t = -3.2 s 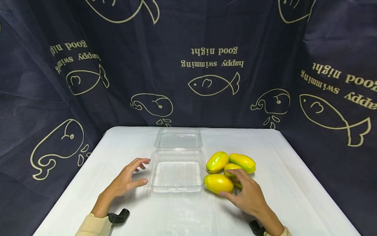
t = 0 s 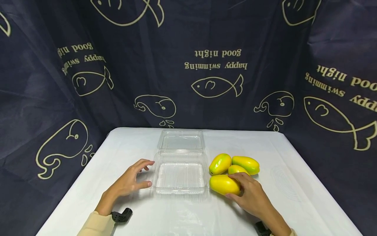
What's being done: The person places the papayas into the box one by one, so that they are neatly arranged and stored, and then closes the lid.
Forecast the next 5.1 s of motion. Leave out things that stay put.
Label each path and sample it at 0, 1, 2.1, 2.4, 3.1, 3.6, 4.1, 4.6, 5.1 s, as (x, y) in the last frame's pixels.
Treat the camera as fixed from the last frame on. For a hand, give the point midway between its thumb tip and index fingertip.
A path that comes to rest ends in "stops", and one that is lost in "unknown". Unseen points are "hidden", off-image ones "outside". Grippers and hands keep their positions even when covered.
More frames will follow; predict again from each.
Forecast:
yellow papaya: (225, 185) (224, 171) (200, 163) (192, 166) (176, 176) (173, 177) (171, 178) stops
right hand: (228, 187) (229, 173) (203, 164) (195, 167) (179, 176) (175, 178) (173, 178) stops

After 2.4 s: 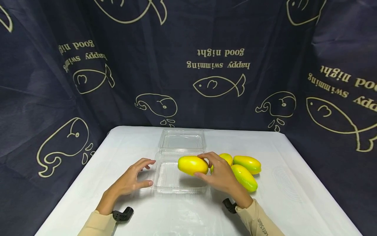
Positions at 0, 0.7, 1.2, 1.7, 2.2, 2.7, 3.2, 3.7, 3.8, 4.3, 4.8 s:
yellow papaya: (193, 165) (177, 175) (175, 177) (172, 178) stops
right hand: (196, 167) (180, 176) (176, 177) (174, 177) (172, 178) (172, 179) (173, 177) (176, 168) (178, 165) (187, 159) (200, 159)

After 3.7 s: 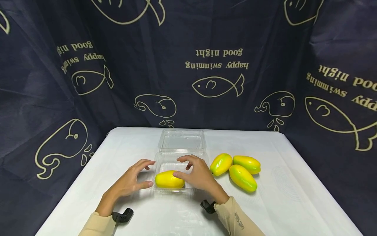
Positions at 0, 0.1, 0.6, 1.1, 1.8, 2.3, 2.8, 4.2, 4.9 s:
right hand: (175, 168) (177, 166) (186, 160) (199, 160) (224, 164) (232, 167) (241, 172) (244, 179) (244, 178)

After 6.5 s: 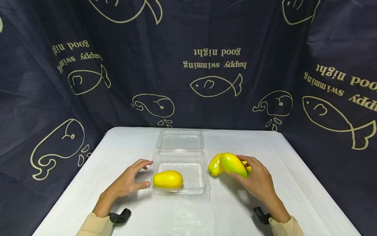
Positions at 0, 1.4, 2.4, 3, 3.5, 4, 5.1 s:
yellow-green papaya: (234, 166) (196, 158) (176, 159) (172, 159) (168, 161) stops
right hand: (235, 167) (196, 159) (176, 159) (172, 159) (168, 160) stops

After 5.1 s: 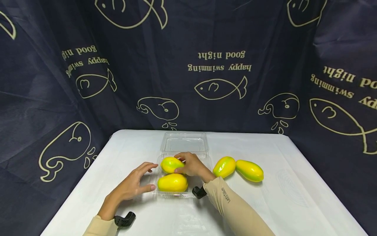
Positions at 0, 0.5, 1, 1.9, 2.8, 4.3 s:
right hand: (174, 165) (175, 164) (176, 164) (181, 153) (204, 142) (246, 153)

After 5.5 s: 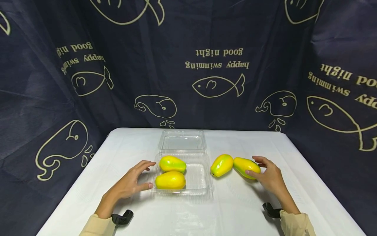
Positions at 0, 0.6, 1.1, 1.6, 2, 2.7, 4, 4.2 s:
yellow-green papaya: (247, 168) (247, 167) (247, 167) (247, 167) (247, 168) (248, 166) (246, 158) (245, 156)
right hand: (251, 164) (250, 166) (249, 166) (249, 166) (250, 166) (251, 165) (250, 157) (249, 156)

